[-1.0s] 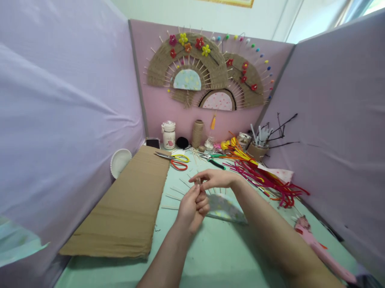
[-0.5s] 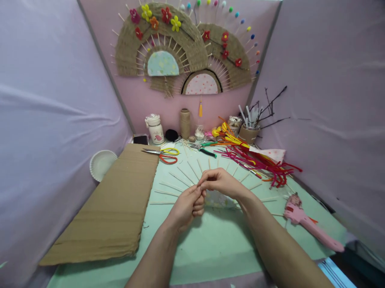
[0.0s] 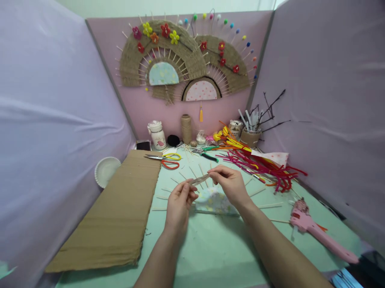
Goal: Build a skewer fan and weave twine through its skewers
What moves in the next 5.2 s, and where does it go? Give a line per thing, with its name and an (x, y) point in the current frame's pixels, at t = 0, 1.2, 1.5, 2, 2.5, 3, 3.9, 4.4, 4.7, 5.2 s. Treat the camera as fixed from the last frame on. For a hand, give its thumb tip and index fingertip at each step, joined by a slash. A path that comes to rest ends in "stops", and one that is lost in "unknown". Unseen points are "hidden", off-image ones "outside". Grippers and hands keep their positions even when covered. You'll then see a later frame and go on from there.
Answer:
small bundle of jute twine strands: (200, 179) (174, 186) (181, 187) (194, 189) (191, 190) (183, 196) (189, 195) (193, 194) (199, 192) (197, 188)
left hand: (190, 182)/(192, 181) (174, 180)/(175, 190) (180, 182)/(183, 192) (200, 187)/(204, 191) (191, 184)/(192, 189) (179, 189)/(179, 186) unknown
right hand: (210, 172)/(209, 173) (188, 207)/(181, 207) (192, 199)/(188, 190) (196, 189)/(194, 189) (200, 180)/(196, 176) (198, 185)/(197, 179) unknown

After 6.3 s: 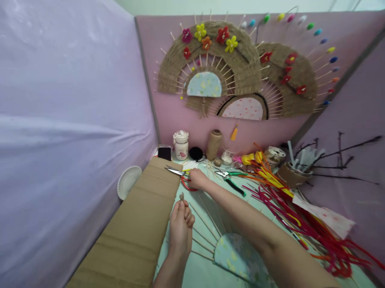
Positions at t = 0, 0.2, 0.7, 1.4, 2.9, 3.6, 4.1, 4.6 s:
red and yellow handled scissors: (183, 175) (187, 177) (220, 249) (221, 243) (221, 242) (223, 239) (239, 227) (239, 218)
small bundle of jute twine strands: (182, 198) (182, 199) (194, 202) (195, 202) (196, 203) (201, 205) stops
left hand: (184, 199)/(187, 205) (183, 199)/(188, 206) (193, 206)/(198, 210) (193, 206)/(198, 209) (194, 205)/(199, 208) (198, 209)/(203, 209) (200, 208)/(204, 216) (204, 208)/(206, 211)
right hand: (190, 182)/(189, 178) (195, 183)/(196, 179) (231, 268)/(220, 270) (232, 256)/(220, 264) (236, 253)/(218, 265) (235, 246)/(222, 264) (253, 231)/(241, 247) (224, 227)/(231, 229)

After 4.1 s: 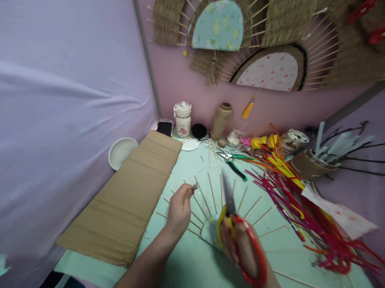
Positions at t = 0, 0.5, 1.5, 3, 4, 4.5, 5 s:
red and yellow handled scissors: (231, 214) (233, 204) (234, 192) (183, 154) stops
small bundle of jute twine strands: (194, 187) (196, 186) (212, 202) (222, 221) (223, 224) (220, 227) (206, 203)
left hand: (191, 188)/(195, 196) (195, 188)/(197, 191) (215, 204)/(212, 215) (225, 222)/(219, 233) (225, 225)/(224, 239) (227, 228)/(223, 244) (208, 206)/(208, 214)
right hand: (246, 221)/(229, 231) (214, 211)/(222, 213) (217, 197)/(223, 199) (220, 226)/(215, 219) (220, 223)/(220, 226) (219, 221)/(218, 222) (221, 143)/(223, 140)

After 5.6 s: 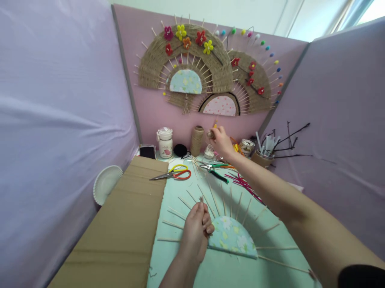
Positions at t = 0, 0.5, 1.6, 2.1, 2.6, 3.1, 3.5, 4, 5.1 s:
small bundle of jute twine strands: (202, 202) (196, 201) (201, 202) (214, 211) (210, 220) (201, 213) (199, 212) stops
small ball of jute twine: (212, 134) (282, 47) hidden hidden hidden hidden hidden hidden hidden
left hand: (204, 200)/(206, 212) (199, 197)/(200, 207) (203, 198)/(203, 207) (217, 205)/(217, 215) (210, 206)/(213, 211) (196, 201)/(201, 202) (194, 200)/(199, 201) (192, 200)/(198, 200) (197, 198)/(200, 206)
right hand: (211, 139)/(209, 131) (266, 64)/(282, 40) (201, 179)/(195, 178) (221, 203)/(221, 208) (237, 195)/(233, 195) (212, 219)/(210, 222) (212, 221)/(211, 225) (212, 222)/(211, 226) (215, 215)/(214, 221)

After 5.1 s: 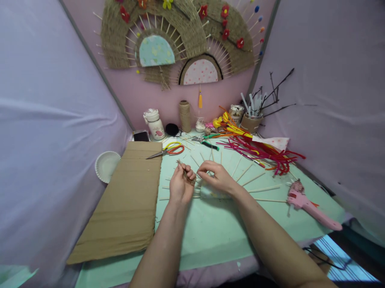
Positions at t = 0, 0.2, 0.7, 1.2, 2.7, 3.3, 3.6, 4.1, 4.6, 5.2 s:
small bundle of jute twine strands: (184, 170) (195, 168) (203, 169) (204, 170) (203, 167) (198, 165) (198, 165) (201, 166) (201, 166) (202, 171)
left hand: (183, 162)/(185, 168) (195, 162)/(197, 172) (204, 164)/(207, 176) (205, 166)/(208, 177) (205, 169)/(207, 179) (202, 165)/(203, 172) (201, 165)/(202, 173) (204, 167)/(206, 178) (204, 167)/(206, 179) (200, 166)/(205, 180)
right hand: (199, 172)/(200, 177) (202, 166)/(200, 167) (203, 168)/(200, 167) (205, 168)/(203, 167) (204, 167)/(205, 167) (203, 164)/(203, 166) (202, 166)/(200, 167) (203, 166)/(204, 166) (203, 164)/(203, 165) (204, 165)/(204, 168)

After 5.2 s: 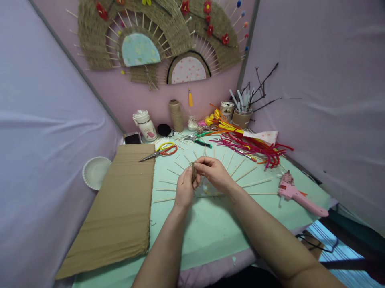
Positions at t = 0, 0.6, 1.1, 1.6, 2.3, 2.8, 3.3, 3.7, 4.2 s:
small bundle of jute twine strands: (194, 170) (195, 165) (196, 167) (198, 176) (175, 168) (189, 169) (185, 167) (185, 166) (190, 170)
left hand: (191, 166)/(197, 180) (196, 167)/(199, 173) (198, 168)/(201, 177) (198, 169)/(203, 176) (164, 159)/(169, 165) (183, 164)/(187, 165) (182, 164)/(185, 164) (183, 163)/(187, 164) (187, 165)/(191, 162)
right hand: (195, 164)/(195, 168) (198, 160)/(194, 166) (197, 164)/(198, 169) (196, 164)/(198, 169) (194, 166)/(195, 170) (187, 175)/(189, 167) (190, 171)/(189, 172) (190, 169)/(190, 170) (191, 168)/(194, 175)

